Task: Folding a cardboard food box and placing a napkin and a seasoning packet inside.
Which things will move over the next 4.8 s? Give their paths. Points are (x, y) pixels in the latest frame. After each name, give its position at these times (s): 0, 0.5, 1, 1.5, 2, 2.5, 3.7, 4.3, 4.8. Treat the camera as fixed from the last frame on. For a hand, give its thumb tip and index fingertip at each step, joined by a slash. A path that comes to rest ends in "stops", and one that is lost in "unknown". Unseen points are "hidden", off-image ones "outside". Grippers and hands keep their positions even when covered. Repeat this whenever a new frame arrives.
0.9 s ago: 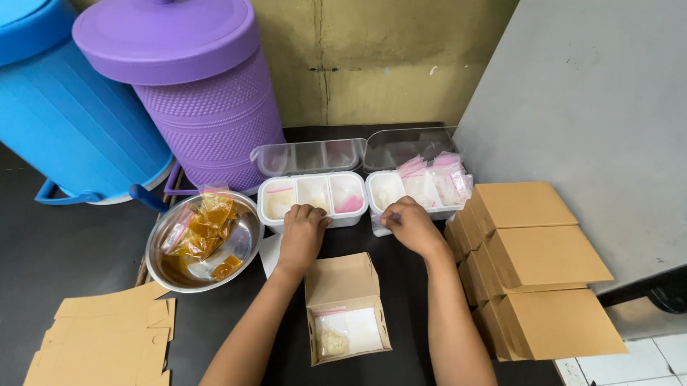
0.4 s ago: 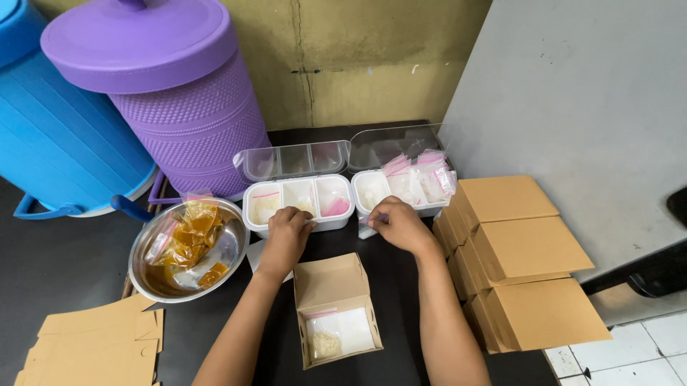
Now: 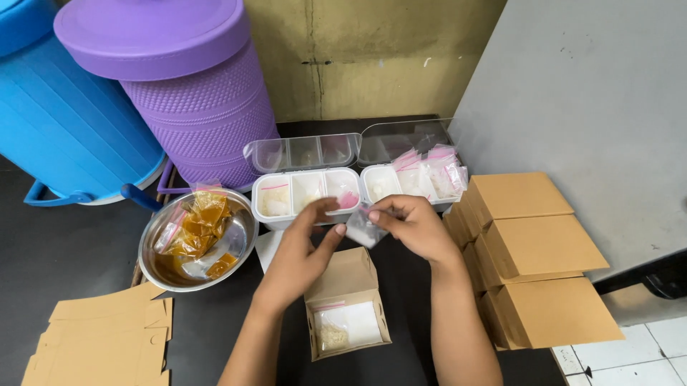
small clear zip packet of white seasoning: (365, 227) (342, 249) (348, 255) (351, 255) (348, 259) (346, 266) (350, 249) (347, 247) (354, 260)
left hand: (341, 230)/(339, 204) (333, 239)/(337, 239) (340, 247)/(341, 249) (335, 250)/(336, 250) (345, 257)/(345, 256) (350, 264)/(348, 258) (344, 248)/(345, 246) (354, 254)/(347, 249) (351, 249)/(356, 245)
right hand: (370, 216)/(366, 213) (354, 233)/(350, 233) (350, 249)/(349, 242) (361, 247)/(366, 238) (361, 251)/(366, 249) (361, 258)/(362, 253) (363, 246)/(364, 240) (363, 246)/(362, 240) (352, 253)/(352, 224)

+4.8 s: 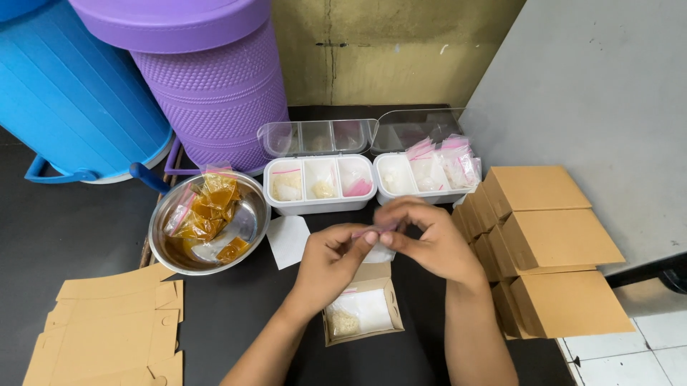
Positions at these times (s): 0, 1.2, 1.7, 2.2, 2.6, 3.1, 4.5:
small clear zip packet of white seasoning: (378, 246) (371, 306) (373, 312) (363, 303) stops
left hand: (379, 235)/(383, 231) (348, 221)/(353, 230) (372, 289)/(373, 283) (354, 296)/(357, 293) (351, 293)/(354, 290) stops
right hand: (379, 238)/(378, 209) (383, 251)/(383, 255) (392, 317)/(385, 307) (379, 294)/(377, 289) (354, 292)/(358, 285) stops

